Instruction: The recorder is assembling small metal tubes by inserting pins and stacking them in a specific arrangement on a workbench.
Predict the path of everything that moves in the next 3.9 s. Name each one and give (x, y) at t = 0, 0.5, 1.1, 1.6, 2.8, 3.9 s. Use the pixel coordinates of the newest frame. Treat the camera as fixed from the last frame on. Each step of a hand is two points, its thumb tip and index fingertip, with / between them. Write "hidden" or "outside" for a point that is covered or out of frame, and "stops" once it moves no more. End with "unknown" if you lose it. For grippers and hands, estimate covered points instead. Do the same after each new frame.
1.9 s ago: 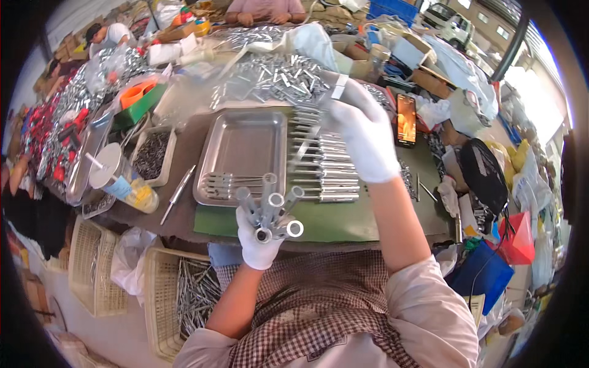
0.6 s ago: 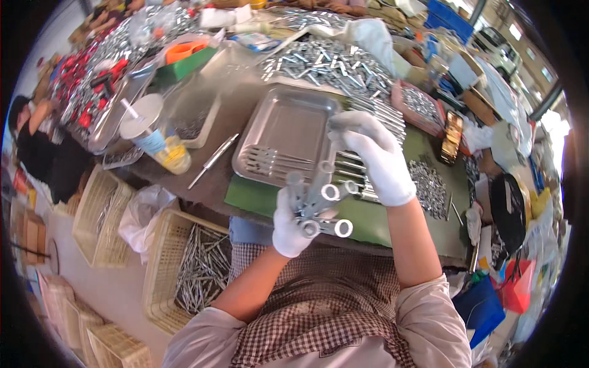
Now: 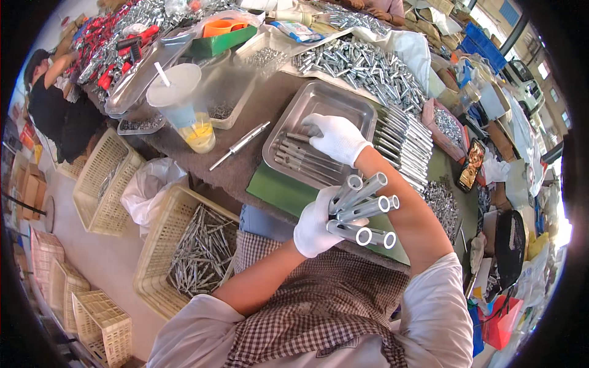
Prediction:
bundle of metal tubes: (357, 212) (358, 207) (361, 211) (345, 219) (356, 206) (348, 197)
thin metal pin: (306, 139) (362, 114) (380, 181) hidden hidden hidden
thin metal pin: (309, 155) (309, 155) (309, 155) (309, 155) (331, 121) (380, 183)
right hand: (315, 138)/(307, 126) (367, 108)/(362, 84) (377, 191)/(374, 163) (367, 183)/(357, 152) (328, 126)/(326, 112) (381, 198)/(382, 176)

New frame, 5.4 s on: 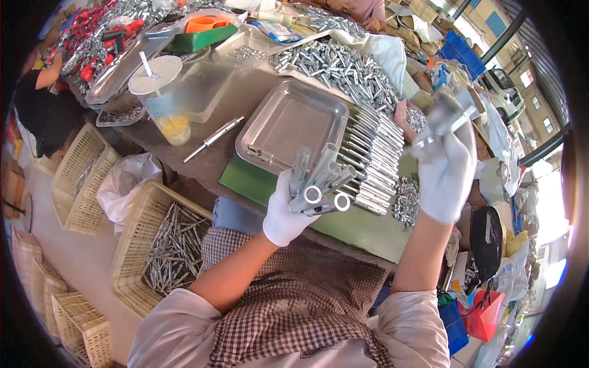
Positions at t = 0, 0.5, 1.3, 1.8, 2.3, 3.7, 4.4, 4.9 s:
bundle of metal tubes: (318, 184) (325, 186) (322, 188) (316, 187) (304, 178) (302, 180) (316, 183) (382, 211)
thin metal pin: (442, 131) (368, 191) hidden hidden hidden hidden hidden hidden
thin metal pin: (272, 159) (272, 159) (273, 155) (265, 149) (345, 115) (341, 183) hidden hidden
left hand: (322, 207)/(300, 174) (325, 204)/(302, 173) (331, 211)/(306, 179) (319, 205)/(308, 180) (316, 205)/(297, 175) (308, 190)/(291, 170) (325, 201)/(305, 174) (368, 228)/(376, 204)
right hand: (441, 130)/(430, 96) (359, 201)/(356, 173) (283, 152)/(277, 139) (274, 150)/(267, 140) (345, 107)/(343, 92) (341, 200)/(348, 178) (336, 229)/(389, 154) (370, 216)/(416, 176)

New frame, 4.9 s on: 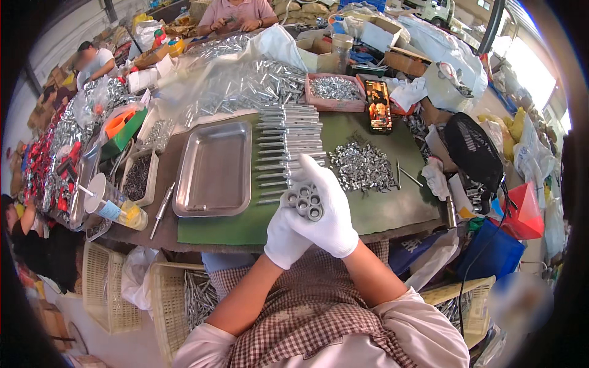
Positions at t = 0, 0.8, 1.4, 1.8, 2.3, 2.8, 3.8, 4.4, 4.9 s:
bundle of metal tubes: (304, 201) (332, 197) (302, 133) (307, 135) (303, 138) (296, 136) stops
single metal tube: hidden hidden hidden hidden hidden hidden hidden (340, 267) (244, 253)
left hand: (319, 217)/(310, 193) (329, 202)/(320, 173) (292, 142)/(301, 122) (306, 153)/(315, 123) (300, 159)/(302, 121) (293, 221)/(306, 203) (298, 257)/(304, 245) (325, 296)/(333, 270) (252, 246)/(243, 234)
right hand: (288, 213)/(302, 153) (325, 220)/(344, 146) (318, 112)/(309, 118) (327, 114)/(310, 121) (385, 223)/(387, 209) (451, 308)/(446, 305) (425, 310)/(427, 307) (372, 276)/(369, 280) (225, 200)/(223, 194)

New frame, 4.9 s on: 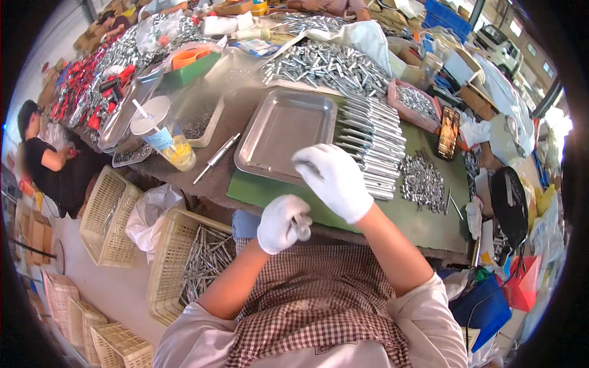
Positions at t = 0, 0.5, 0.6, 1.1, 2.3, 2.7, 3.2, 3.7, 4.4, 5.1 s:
thin metal pin: (271, 172) (255, 165) (260, 159) (386, 170) (394, 216) hidden hidden hidden hidden hidden
single metal tube: (300, 226) (287, 232) (287, 230) (323, 203) (353, 227) (357, 229) (366, 226) (363, 214) (376, 193) (376, 193)
left hand: (311, 222)/(307, 207) (304, 221)/(295, 213) (305, 220)/(296, 212) (321, 213)/(314, 197) (348, 236)/(354, 225) (352, 243)/(353, 227) (355, 244)/(351, 215) (348, 218)/(357, 206) (362, 231)/(371, 224) (308, 262)/(311, 258)
right hand: (306, 167)/(304, 161) (264, 161)/(261, 159) (267, 160)/(265, 159) (387, 169)/(391, 139) (390, 223)/(398, 208) (375, 239)/(380, 221) (365, 238)/(373, 222) (402, 222)/(405, 218) (397, 226)/(401, 221) (362, 279)/(360, 279)

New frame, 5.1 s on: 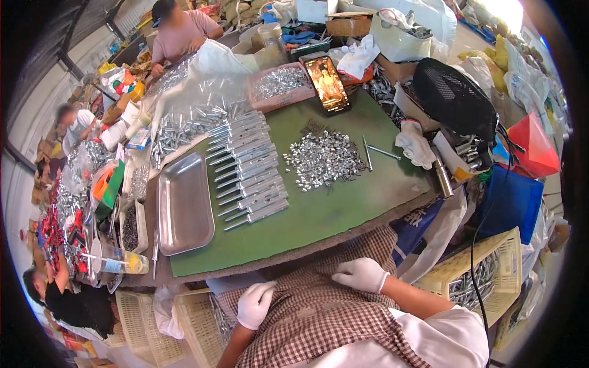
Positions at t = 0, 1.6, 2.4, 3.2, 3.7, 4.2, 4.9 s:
white work glove: hidden (307, 281) (303, 278) (289, 281) (307, 278) (369, 223) (380, 222)
left hand: (272, 291)/(273, 285) (318, 291)/(334, 248) (304, 278)/(323, 230) (292, 273)/(296, 230) (317, 264)/(335, 223) (275, 257)/(307, 238) (192, 250)/(221, 204)
right hand: (333, 277)/(337, 275) (336, 221)/(322, 222) (329, 222)/(313, 216) (309, 246)/(294, 236) (340, 216)/(330, 224) (413, 165)/(400, 177) (407, 169)/(402, 183)

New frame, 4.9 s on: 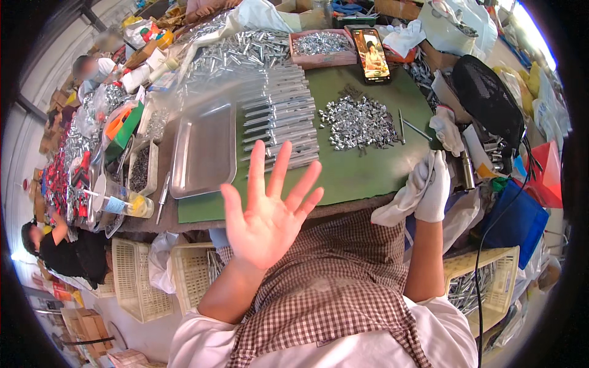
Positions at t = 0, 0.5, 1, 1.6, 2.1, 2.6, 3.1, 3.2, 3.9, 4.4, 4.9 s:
white work glove: (403, 198) (414, 187) (406, 194) stops
left hand: (216, 186)/(255, 142) (138, 273)/(172, 173) (152, 265)/(210, 192) (160, 273)/(240, 249) (157, 328)/(262, 350) (177, 328)/(284, 336) (149, 309)/(185, 301) (153, 317)/(193, 317) (213, 154)/(247, 131) (243, 156)/(249, 135) (302, 173)/(305, 153)

